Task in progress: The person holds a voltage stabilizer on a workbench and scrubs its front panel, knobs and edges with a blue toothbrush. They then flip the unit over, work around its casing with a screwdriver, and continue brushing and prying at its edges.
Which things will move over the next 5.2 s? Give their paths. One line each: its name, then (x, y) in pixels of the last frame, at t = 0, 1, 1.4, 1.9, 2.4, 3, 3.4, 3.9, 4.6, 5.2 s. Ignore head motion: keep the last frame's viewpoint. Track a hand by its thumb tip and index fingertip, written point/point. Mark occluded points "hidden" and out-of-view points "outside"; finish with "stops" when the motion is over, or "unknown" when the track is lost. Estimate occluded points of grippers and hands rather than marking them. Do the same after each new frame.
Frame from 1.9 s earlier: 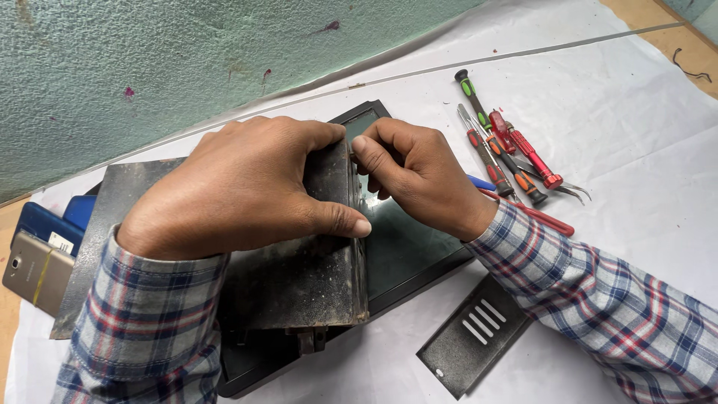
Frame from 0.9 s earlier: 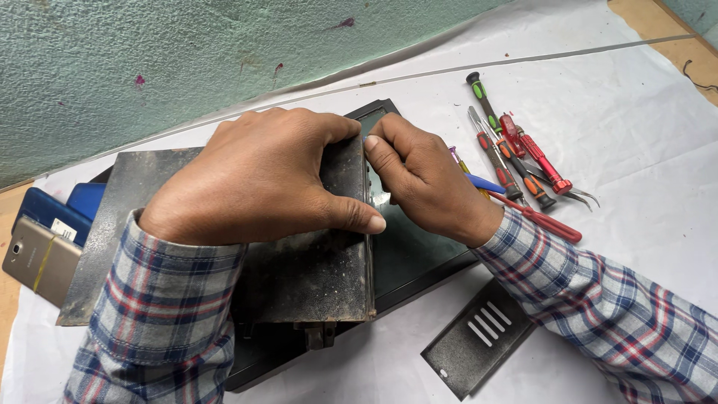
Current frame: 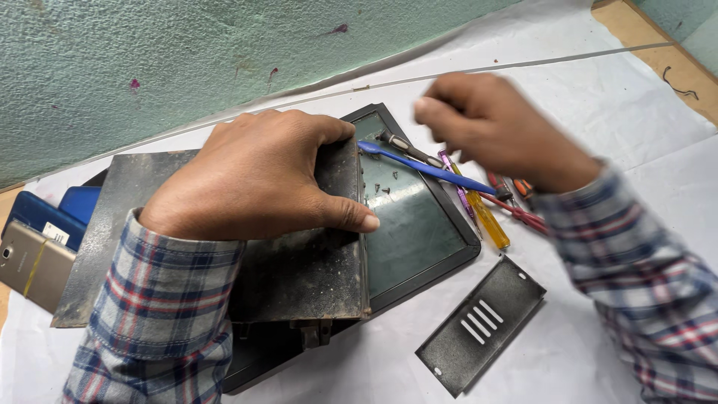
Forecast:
long red screwdriver: (510, 209) (510, 209) (520, 207) (517, 168) (515, 137) (493, 151) (486, 148) (487, 146) (477, 139) (477, 124)
left hand: (367, 234)/(335, 151) (366, 231)/(336, 136) (371, 233)/(339, 132) (372, 231)/(340, 134) (366, 232)/(339, 135) (369, 238)/(334, 133) (363, 237)/(334, 138) (364, 237)/(337, 139) stops
right hand: (418, 109)/(426, 126) (501, 195)/(505, 185) (483, 209)/(489, 191) (528, 179)/(538, 174) (517, 152)/(519, 144) (494, 168)/(495, 154) (488, 162)/(487, 152) (486, 160)/(486, 148) (469, 149)/(476, 149) (454, 143)/(467, 138)

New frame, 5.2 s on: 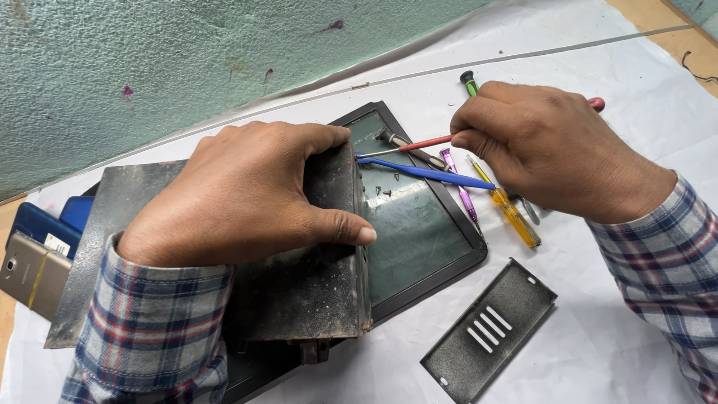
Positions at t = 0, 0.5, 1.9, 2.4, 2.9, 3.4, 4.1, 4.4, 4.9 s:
black metal voltage stabilizer: (227, 258) (227, 258) (231, 251) (249, 236) (270, 219) (263, 231) (180, 284) (200, 294) (228, 268)
long red screwdriver: (477, 132) (479, 141) (484, 144) (499, 194) (448, 179) (341, 136) (210, 84) (136, 128) (112, 152)
left hand: (366, 244)/(337, 139) (363, 243)/(336, 140) (367, 231)/(333, 133) (88, 163)/(124, 133) (70, 119)/(174, 116) (79, 114)/(203, 123) outside/(53, 368) outside/(118, 399) outside/(171, 378)
right hand: (457, 142)/(470, 136) (453, 149)/(470, 145) (447, 162)/(460, 145) (492, 181)/(447, 209) (473, 202)/(448, 171) (415, 229)/(386, 192) (177, 92)/(172, 107) (98, 142)/(111, 154) (83, 150)/(97, 176)

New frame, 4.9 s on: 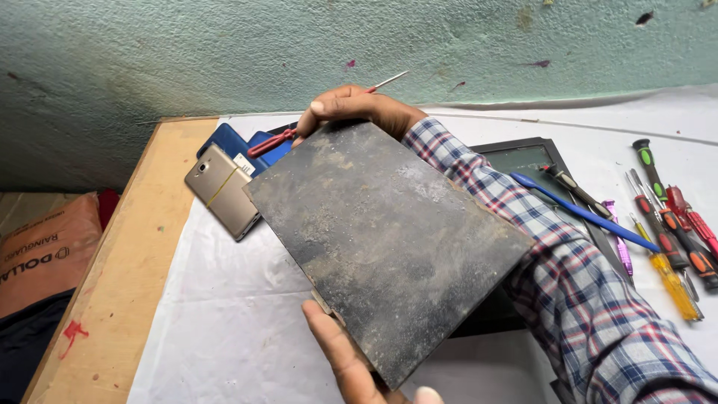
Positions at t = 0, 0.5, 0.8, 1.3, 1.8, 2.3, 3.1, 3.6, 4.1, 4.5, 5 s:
black metal voltage stabilizer: (381, 241) (390, 238) (390, 238) (399, 228) (414, 228) stops
long red screwdriver: (325, 113) (463, 72) (610, 201) (610, 228) outside (669, 220) (592, 235) (588, 238) (628, 262) stops
left hand: (399, 387)/(307, 315) (376, 380)/(274, 311) (414, 380)/(355, 326) (440, 338)/(400, 315) (467, 315)/(432, 295) (500, 226)/(488, 257) (483, 188)/(488, 236) (472, 188)/(475, 228) (478, 192)/(475, 227) (476, 192)/(473, 224) (497, 265)/(521, 221)
right hand: (314, 105)/(300, 128) (426, 47)/(400, 79) (569, 179)/(517, 186) (548, 199)/(511, 200) (709, 201)/(671, 210) (656, 223)/(634, 217) (584, 239)/(582, 227) (554, 225)/(552, 211) (537, 224)/(540, 218) (532, 218)/(540, 217) (540, 211)/(546, 209)

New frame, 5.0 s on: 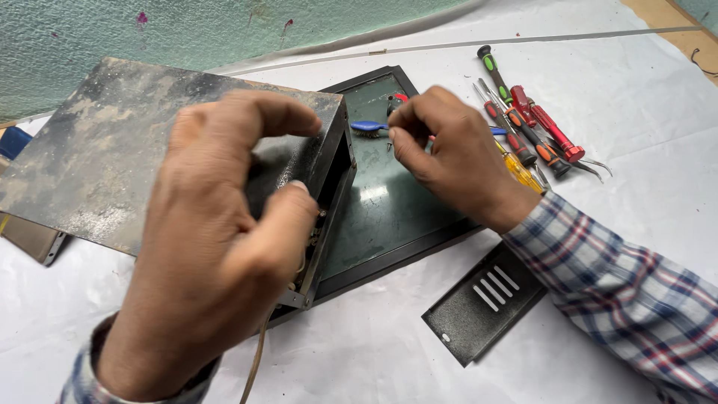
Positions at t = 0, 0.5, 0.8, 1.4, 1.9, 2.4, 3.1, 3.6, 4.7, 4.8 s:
small dark screw: (387, 128) (354, 122) hidden hidden hidden hidden (355, 121) stops
left hand: (280, 190)/(301, 131) (300, 203)/(315, 151) (296, 195)/(308, 144) (290, 201)/(302, 148) (298, 187)/(315, 124) (293, 197)/(312, 142) (296, 199)/(316, 142) stops
right hand: (386, 135)/(394, 132) (360, 129)/(365, 121) (391, 196)/(394, 199) (354, 307)/(371, 295) (459, 78)/(462, 73) (464, 58)/(470, 93) (365, 127)/(369, 118) (362, 132)/(363, 120) (359, 122)/(373, 131) (361, 126)/(374, 125)

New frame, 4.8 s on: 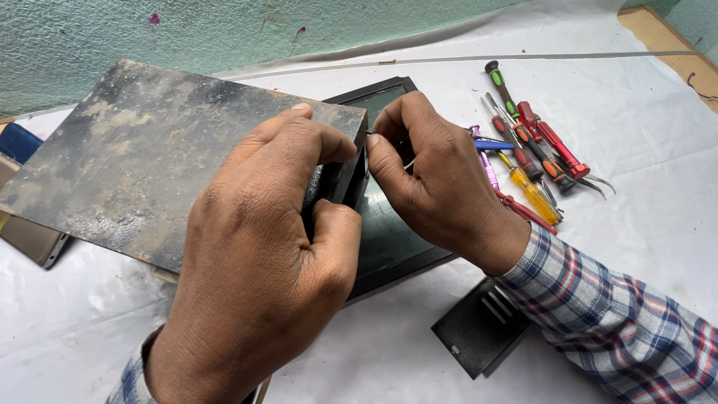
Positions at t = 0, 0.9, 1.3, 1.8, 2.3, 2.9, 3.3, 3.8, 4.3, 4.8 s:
black metal voltage stabilizer: (187, 180) (187, 178) (186, 179) (194, 183) (194, 182) (188, 176) (192, 170) (194, 161) stops
long red screwdriver: (513, 205) (513, 205) (513, 205) (513, 205) (513, 205) (513, 205) (477, 139) (493, 139) (479, 132) (476, 121)
left hand: (317, 210)/(337, 159) (323, 209)/(339, 159) (323, 208)/(336, 154) (318, 209)/(340, 161) (317, 206)/(334, 165) (320, 209)/(338, 159) (317, 215)/(337, 159) (327, 222)/(340, 163) (326, 227)/(341, 171) (342, 231)/(343, 178)
right hand: (373, 137)/(385, 137) (373, 133)/(387, 140) (373, 132)/(385, 138) (381, 131)/(385, 137) (367, 129)/(382, 137) (476, 152)/(490, 151) (490, 156)/(500, 155) (523, 194)/(519, 173) (505, 196)/(498, 177) (511, 193)/(506, 166)

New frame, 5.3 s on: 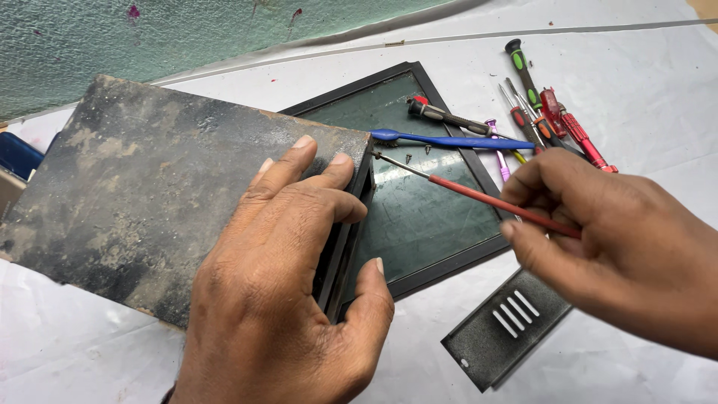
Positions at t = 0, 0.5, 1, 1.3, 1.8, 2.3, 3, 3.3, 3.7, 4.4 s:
long red screwdriver: (510, 208) (524, 197) (535, 218) (530, 215) (532, 215) (532, 214) (535, 205) (534, 209) (536, 140) (386, 106)
left hand: (364, 267)/(353, 212) (366, 266)/(355, 215) (366, 264)/(355, 214) (366, 264)/(356, 215) (366, 263)/(355, 213) (364, 264)/(357, 213) (363, 265)/(353, 221) (368, 271)/(354, 225) stops
right hand: (518, 227)/(522, 210) (570, 229)/(569, 181) (608, 242)/(583, 213) (601, 240)/(576, 211) (603, 244)/(576, 215) (602, 240)/(574, 215) (589, 231)/(588, 221) (596, 239)/(592, 205) (561, 204)/(558, 197) (386, 148)/(392, 174)

